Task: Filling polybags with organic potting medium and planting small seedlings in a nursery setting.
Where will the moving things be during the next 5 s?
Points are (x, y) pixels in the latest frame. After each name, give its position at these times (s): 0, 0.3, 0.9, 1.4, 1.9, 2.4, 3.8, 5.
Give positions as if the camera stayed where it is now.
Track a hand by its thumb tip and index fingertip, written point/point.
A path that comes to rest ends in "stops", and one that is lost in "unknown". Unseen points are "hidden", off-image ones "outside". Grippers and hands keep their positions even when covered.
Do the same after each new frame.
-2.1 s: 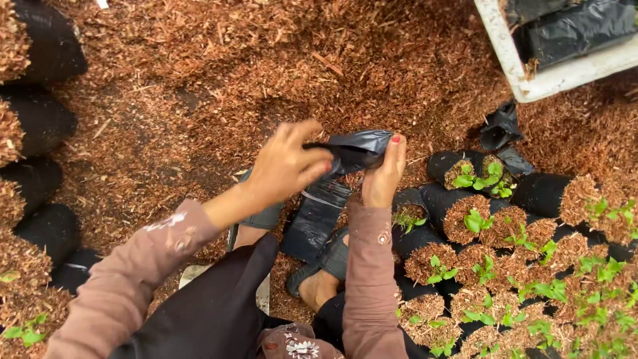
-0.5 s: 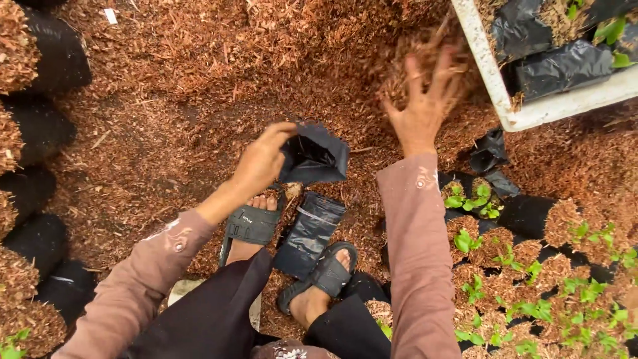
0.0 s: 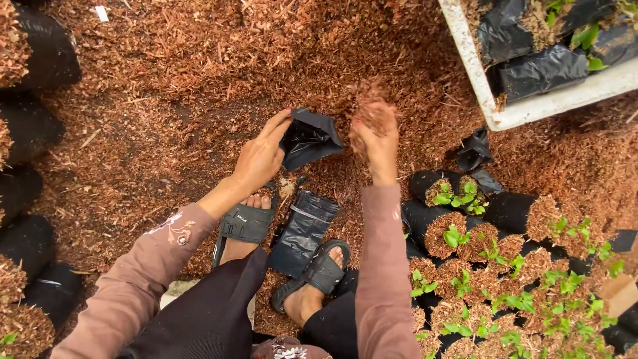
large black polybag: (310, 139) (314, 143) (316, 158) (323, 159) (308, 162) (298, 172) (302, 157) (297, 164)
left hand: (275, 148)/(288, 119) (287, 164)/(308, 144) (285, 174)/(297, 137) (292, 182)/(306, 142) (287, 191)/(301, 151) (272, 150)/(279, 136) (286, 150)/(303, 118) (262, 145)/(268, 124)
right hand: (355, 124)/(368, 107) (317, 176)/(314, 163) (373, 145)/(375, 132) (370, 140)/(384, 129) (320, 177)/(321, 158) (314, 162)/(307, 164) (293, 163)/(290, 149) (297, 190)/(302, 195)

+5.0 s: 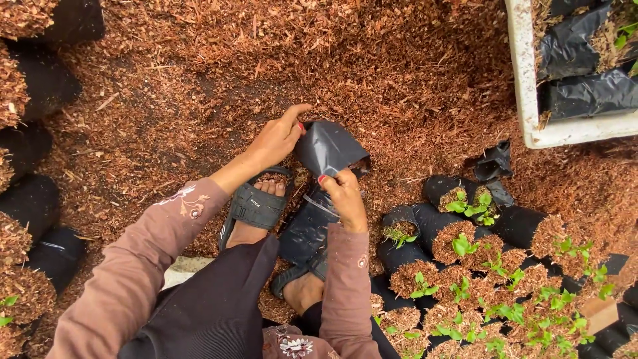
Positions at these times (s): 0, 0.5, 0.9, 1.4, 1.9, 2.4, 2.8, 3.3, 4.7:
large black polybag: (329, 151) (327, 141) (330, 136) (328, 135) (338, 144) (333, 140) (334, 142) (326, 131) (322, 128)
left hand: (298, 125)/(308, 104) (293, 137)/(294, 105) (292, 136)/(298, 96) (313, 144)/(308, 100) (334, 187)/(344, 152) (324, 148)/(323, 132) (300, 139)/(330, 109) (292, 132)/(302, 95) (318, 178)/(314, 165)
right hand: (324, 177)/(327, 182) (300, 148)/(314, 151) (312, 142)/(315, 144) (323, 141)/(322, 123) (431, 25)/(439, 6) (391, 122)/(413, 106) (331, 152)/(346, 120) (314, 145)/(306, 135) (324, 149)/(323, 151)

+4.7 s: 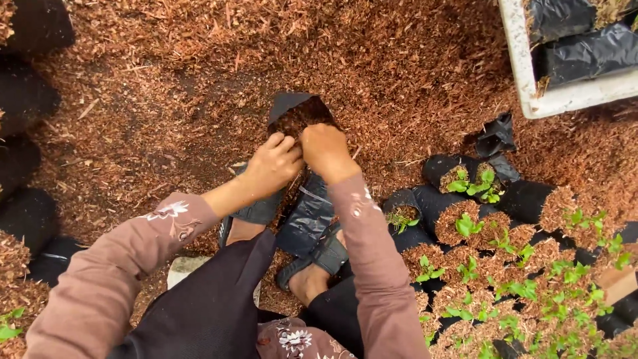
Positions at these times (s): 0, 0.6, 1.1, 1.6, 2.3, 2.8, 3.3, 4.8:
large black polybag: (301, 122) (316, 136) (325, 142) (346, 156) (342, 225) stops
small black polybag: (402, 212) (402, 212) (402, 212) (408, 211) (373, 167) (373, 177) (362, 169) (366, 161)
green seedling with root ball: (401, 218) (401, 218) (401, 218) (387, 192) (363, 148) (367, 146) (339, 126) (338, 112)
tuft of grassy weeds: hidden hidden hidden hidden (387, 158) (394, 150) (348, 118) hidden
left hand: (301, 174)/(296, 161) (296, 129)/(297, 120) (277, 131)/(304, 102) (293, 127)/(314, 95) (360, 189)/(381, 138) (366, 182)/(379, 140) (342, 134)/(356, 134) (339, 112)/(362, 103)
right hand: (307, 144)/(308, 145) (347, 143)/(374, 118) (304, 148)/(317, 122) (376, 218)/(392, 186) (419, 166)/(381, 160) (414, 173)/(395, 143) (371, 191)/(384, 162) (396, 177)/(405, 176)

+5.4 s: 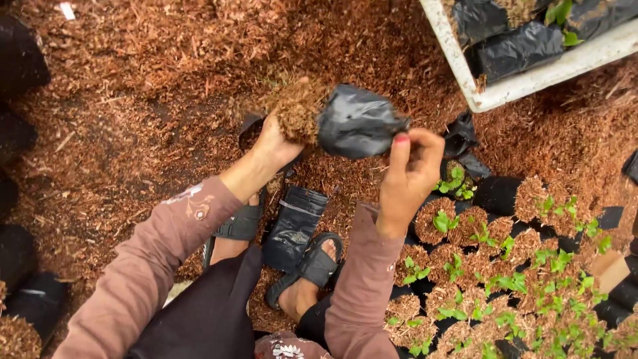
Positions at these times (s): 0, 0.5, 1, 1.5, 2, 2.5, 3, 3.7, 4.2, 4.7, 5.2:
small black polybag: (359, 123) (400, 144) (498, 137) stops
green seedling with root ball: (298, 110) (292, 99) (316, 105) (328, 123) (324, 145) (325, 156) (310, 136) (293, 129) (292, 119) (248, 110) (239, 111)
tuft of grassy weeds: hidden hidden (287, 72) (309, 86) (338, 117) (378, 97) (388, 129) (404, 84) hidden hidden hidden
left hand: (291, 95)/(306, 90) (283, 76)/(296, 68) (300, 87)/(315, 75) (316, 96)/(334, 88) (336, 133)/(346, 132) (336, 146)/(347, 142) (314, 115)/(328, 110) (299, 106)/(312, 107) (287, 93)/(302, 88) (240, 83)/(250, 78) (224, 84)/(235, 77)
right hand: (402, 136)/(406, 137) (423, 156)/(427, 155) (388, 138)/(397, 124) (373, 125)/(377, 99) (344, 124)/(343, 125) (379, 106)/(376, 106) (400, 132)/(396, 130) (433, 77)/(420, 74) (381, 116)/(372, 104) (336, 148)/(345, 132) (287, 152)/(278, 138)

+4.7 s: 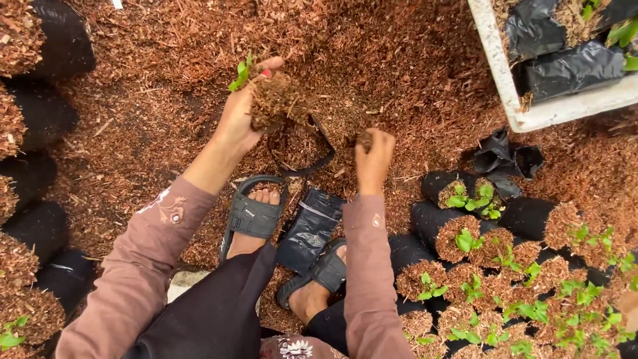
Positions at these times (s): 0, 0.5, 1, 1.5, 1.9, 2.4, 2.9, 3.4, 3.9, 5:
large black polybag: (301, 145) (301, 145) (291, 129) (299, 128) stops
green seedling with root ball: (273, 100) (265, 100) (302, 135) (302, 142) (306, 138) (308, 136) (303, 140) (302, 141) (302, 142) (306, 138)
left hand: (268, 70)/(279, 66) (252, 71)/(264, 64) (300, 128)/(309, 103) (296, 146)/(306, 121) (293, 142)/(308, 122) (297, 139)/(310, 121) (288, 140)/(304, 127) (285, 140)/(300, 125) (287, 143)/(301, 128) (288, 133)/(298, 123)
right hand: (356, 146)/(366, 131) (306, 146)/(300, 131) (308, 151)/(319, 126) (306, 147)/(314, 125) (337, 158)/(339, 145) (430, 72)/(436, 55) (345, 130)/(368, 108) (321, 151)/(325, 132) (306, 115)/(298, 108) (318, 148)/(318, 140)

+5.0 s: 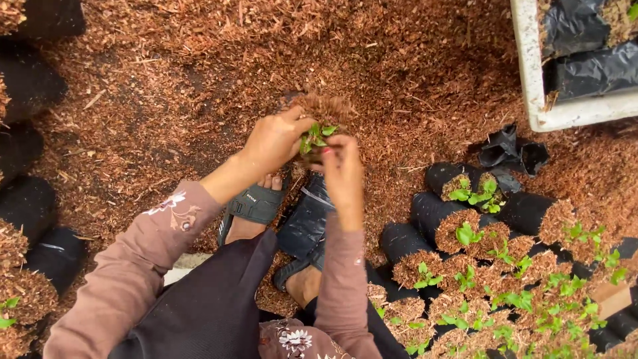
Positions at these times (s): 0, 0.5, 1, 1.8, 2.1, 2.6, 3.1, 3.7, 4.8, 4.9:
large black polybag: (315, 132) (308, 129) (308, 129) (308, 129) (308, 129) (308, 129) (308, 129) (301, 123) (310, 128) (312, 127)
green seedling with root ball: (317, 138) (313, 139) (313, 142) (314, 142) (314, 142) (302, 154) (309, 140) (309, 142) (315, 135) (316, 133)
left hand: (297, 132)/(310, 121) (293, 136)/(311, 123) (297, 136)/(313, 125) (297, 139)/(316, 127) (297, 139)/(315, 127) (298, 154)/(295, 152) (295, 144)/(308, 126) (273, 136)/(269, 143) (307, 99)/(315, 85) (322, 101)/(326, 89)
right hand: (329, 149)/(329, 140) (344, 130)/(350, 115) (314, 111)/(317, 93) (381, 58)/(403, 40) (343, 109)/(350, 87) (307, 139)/(282, 127) (342, 131)/(338, 113) (289, 162)/(284, 138) (345, 128)/(320, 109) (352, 132)/(332, 108)

